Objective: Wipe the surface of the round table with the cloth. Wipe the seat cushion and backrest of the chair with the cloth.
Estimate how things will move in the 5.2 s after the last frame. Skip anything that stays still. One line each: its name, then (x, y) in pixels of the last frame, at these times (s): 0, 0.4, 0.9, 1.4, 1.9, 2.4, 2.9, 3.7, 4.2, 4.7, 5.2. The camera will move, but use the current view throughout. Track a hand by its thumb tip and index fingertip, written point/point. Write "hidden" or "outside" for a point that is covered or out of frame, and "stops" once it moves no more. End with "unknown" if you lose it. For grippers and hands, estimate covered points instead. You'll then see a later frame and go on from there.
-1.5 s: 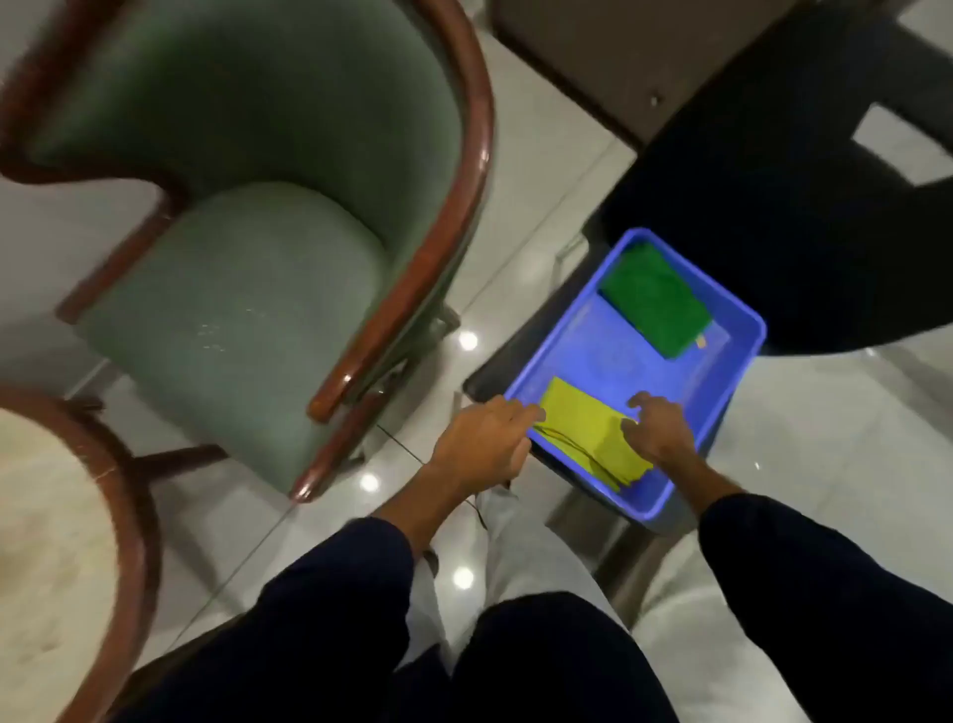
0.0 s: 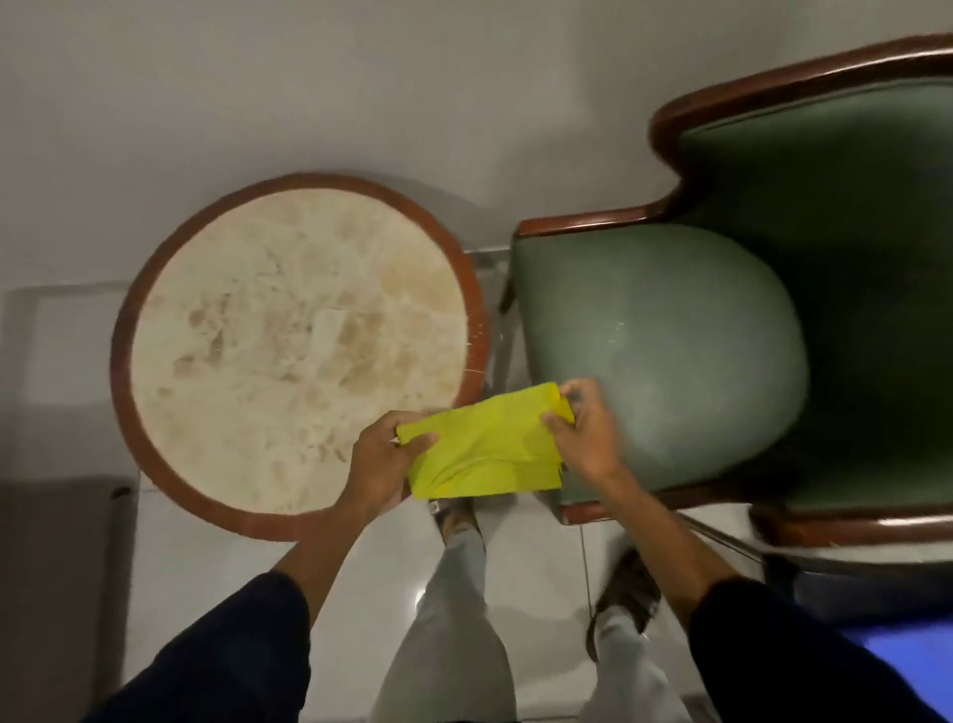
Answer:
yellow cloth: (485, 443) (439, 393) (435, 258) (475, 333) (430, 376) (576, 372) (673, 367) (626, 330) (593, 383) (713, 433) (601, 419)
left hand: (433, 441)/(426, 428) (340, 344)/(329, 326) (338, 344)/(321, 318) (326, 341)/(314, 322) (408, 352)/(375, 316) (554, 399)/(549, 327) (617, 341)/(623, 317) (490, 310)/(464, 276) (485, 310)/(460, 279) (487, 310)/(462, 281) (592, 384)/(616, 339)
right hand: (549, 419)/(559, 399) (409, 383)/(468, 386) (396, 274)/(426, 245) (445, 354)/(457, 320) (445, 403)/(485, 396) (588, 369)/(590, 366) (721, 351)/(756, 343) (610, 326)/(622, 305) (573, 397)/(568, 366) (695, 412)/(726, 417) (617, 453)/(631, 444)

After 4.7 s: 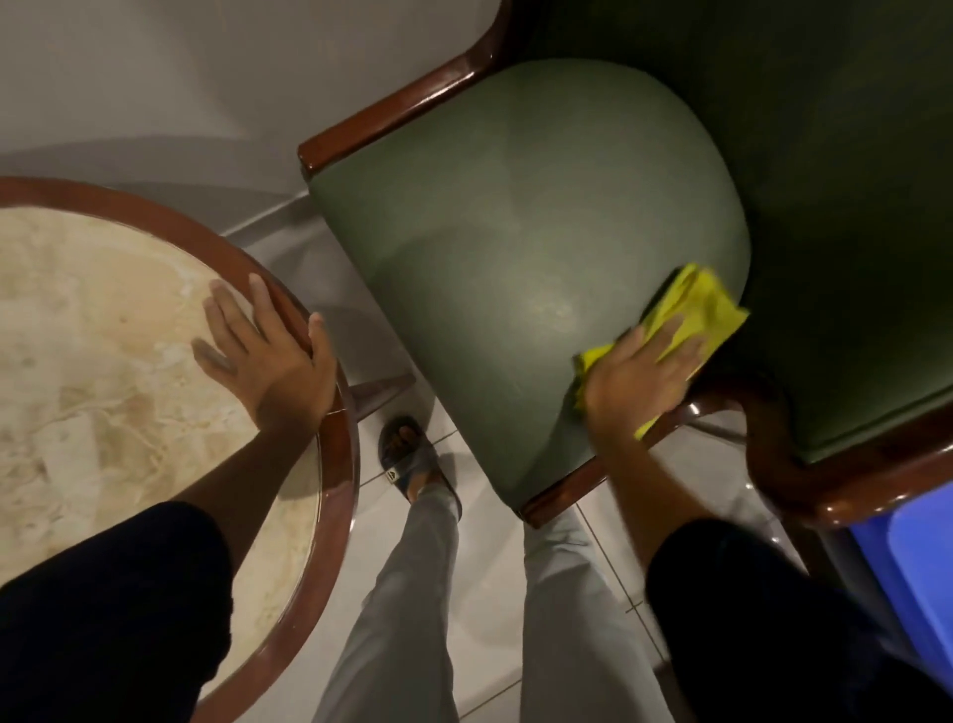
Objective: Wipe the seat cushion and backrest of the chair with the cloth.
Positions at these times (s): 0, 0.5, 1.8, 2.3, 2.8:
yellow cloth: (666, 346) (527, 398) outside outside outside
left hand: (308, 313)/(249, 284) (496, 365)/(503, 286) outside outside outside
right hand: (637, 331)/(674, 318) (562, 431)/(575, 407) outside outside outside

